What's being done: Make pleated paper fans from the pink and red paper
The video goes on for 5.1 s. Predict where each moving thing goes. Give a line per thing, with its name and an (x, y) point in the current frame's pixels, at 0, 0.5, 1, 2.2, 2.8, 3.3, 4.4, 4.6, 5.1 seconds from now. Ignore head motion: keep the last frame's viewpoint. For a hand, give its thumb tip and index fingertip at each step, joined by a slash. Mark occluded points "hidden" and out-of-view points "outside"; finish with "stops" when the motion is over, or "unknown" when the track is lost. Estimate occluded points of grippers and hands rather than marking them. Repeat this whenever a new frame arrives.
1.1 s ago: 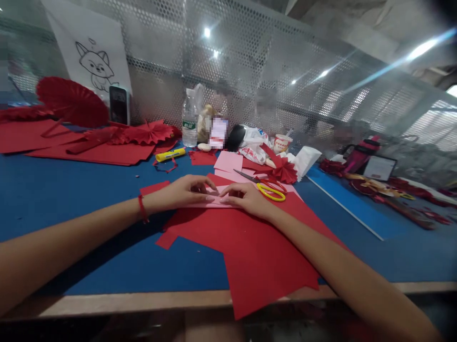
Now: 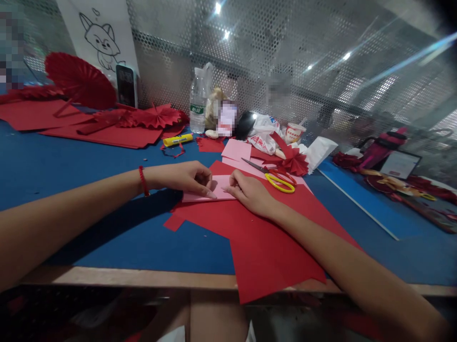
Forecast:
left hand: (216, 198)/(206, 195) (214, 200)/(198, 196) (214, 198)/(199, 195) (229, 183)/(233, 182) (224, 191)/(235, 182) (223, 193)/(231, 180) (206, 228)/(233, 200) (196, 233)/(225, 204) (149, 245)/(183, 209)
right hand: (225, 186)/(232, 187) (226, 185)/(231, 186) (226, 185)/(230, 186) (228, 186)/(228, 186) (228, 188)/(230, 190) (225, 186)/(229, 182) (236, 189)/(228, 173) (235, 190)/(227, 175) (242, 193)/(222, 180)

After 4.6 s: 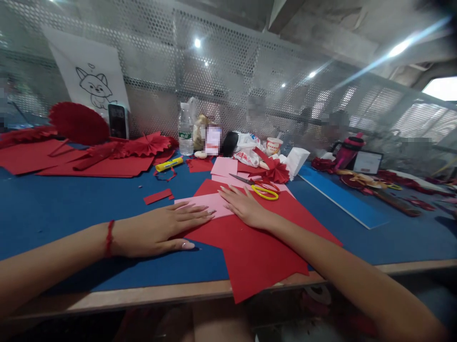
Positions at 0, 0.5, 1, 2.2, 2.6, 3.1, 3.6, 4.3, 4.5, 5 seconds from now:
pink pleated paper sheet: (209, 204) (201, 207) (206, 204) (215, 194) (212, 188) (215, 195) (212, 203) (213, 206) stops
left hand: (192, 247)/(216, 218) (150, 265)/(179, 228) (149, 262)/(177, 228) (208, 234)/(230, 219) (209, 217)/(212, 183) (190, 197)/(205, 190) (197, 214)/(210, 213) (205, 208)/(199, 213) (204, 204)/(195, 210) (203, 206)/(200, 209)
right hand: (225, 204)/(217, 192) (232, 206)/(212, 197) (173, 219)/(171, 200) (232, 199)/(227, 190) (226, 214)/(220, 189) (219, 221)/(214, 199) (223, 219)/(219, 210) (227, 208)/(227, 209) (227, 208)/(229, 209) (228, 211)/(230, 212)

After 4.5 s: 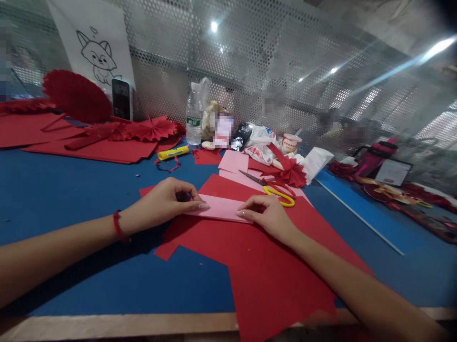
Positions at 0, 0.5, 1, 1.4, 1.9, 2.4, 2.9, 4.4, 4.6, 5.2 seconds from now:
left hand: (210, 206)/(198, 210) (208, 208)/(205, 209) (211, 210)/(204, 210) (211, 210)/(201, 209) (212, 212)/(199, 211) (211, 214)/(198, 212) (214, 215)/(199, 210) (210, 212)/(201, 208) (211, 212)/(223, 208) (168, 254)/(187, 214)
right hand: (237, 213)/(239, 213) (237, 216)/(240, 216) (238, 215)/(241, 216) (238, 216)/(241, 215) (239, 216)/(241, 216) (238, 217)/(241, 216) (238, 218)/(240, 217) (231, 273)/(233, 215) (242, 276)/(241, 218) (242, 251)/(242, 220)

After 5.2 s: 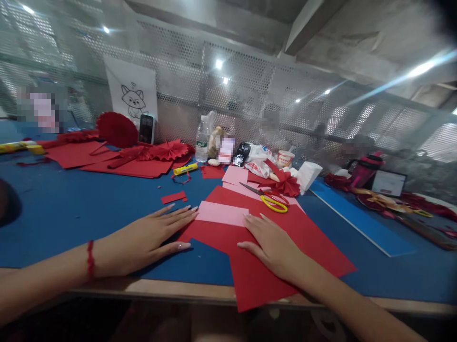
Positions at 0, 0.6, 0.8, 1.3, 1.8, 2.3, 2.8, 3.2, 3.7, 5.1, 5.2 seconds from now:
pink pleated paper sheet: (223, 214) (225, 192) (227, 189) (219, 192) (226, 190) (226, 207) (231, 215) stops
left hand: (185, 245)/(198, 216) (220, 185)/(214, 192) (223, 190)/(223, 190) (220, 185)/(220, 184) (217, 189)/(225, 191) (228, 206)/(224, 207) (230, 211)/(227, 211) (229, 210)/(225, 211) (229, 212)/(223, 211) (228, 214)/(240, 204) (228, 213)/(240, 204)
right hand: (240, 245)/(242, 222) (231, 193)/(232, 198) (222, 200)/(219, 200) (222, 204)/(218, 196) (234, 194)/(227, 186) (229, 207)/(228, 210) (234, 213)/(238, 213) (236, 208)/(241, 210) (237, 210)/(238, 211) stops

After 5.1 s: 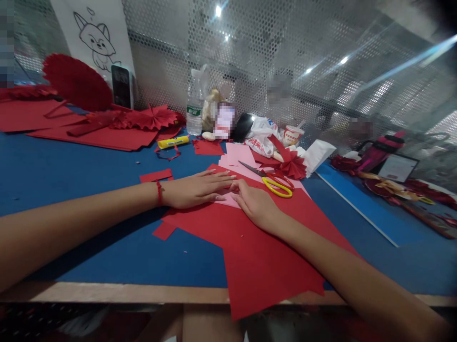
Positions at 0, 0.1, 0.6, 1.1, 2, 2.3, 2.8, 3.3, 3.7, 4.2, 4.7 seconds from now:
pink pleated paper sheet: (226, 199) (226, 199) (225, 196) (226, 198) (218, 196) (208, 196) (193, 189) (198, 191) (221, 166) (222, 176) (224, 177)
left hand: (222, 198)/(238, 186) (222, 197)/(237, 186) (221, 198)/(234, 183) (229, 207)/(237, 176) (202, 200)/(215, 178) (199, 199)/(214, 176) (188, 183)/(205, 153) (191, 195)/(209, 160) (195, 142)/(198, 136) (217, 193)/(229, 171) (213, 184)/(223, 185)
right hand: (234, 195)/(233, 192) (234, 195)/(233, 190) (229, 196)/(232, 181) (230, 193)/(236, 175) (236, 198)/(233, 181) (208, 227)/(211, 188) (163, 215)/(174, 183) (209, 203)/(200, 186) (241, 174)/(241, 179) (219, 202)/(210, 195) (236, 189)/(227, 180)

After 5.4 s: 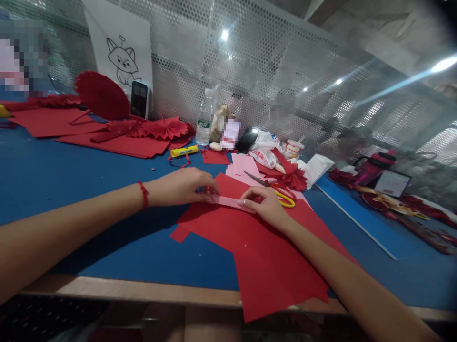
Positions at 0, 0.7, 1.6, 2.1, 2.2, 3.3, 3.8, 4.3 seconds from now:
pink pleated paper sheet: (229, 202) (226, 208) (226, 207) (227, 207) (227, 208) (228, 208) (235, 207) (239, 208)
left hand: (216, 198)/(218, 197) (218, 202)/(205, 205) (219, 200)/(213, 203) (217, 200)/(213, 203) (217, 200)/(212, 203) (221, 204)/(212, 205) (222, 208)/(234, 211) (206, 227)/(228, 212)
right hand: (237, 201)/(243, 204) (236, 205)/(241, 210) (233, 200)/(245, 207) (234, 199)/(243, 207) (234, 199)/(243, 207) (234, 202)/(241, 208) (235, 203)/(236, 186) (252, 206)/(252, 188)

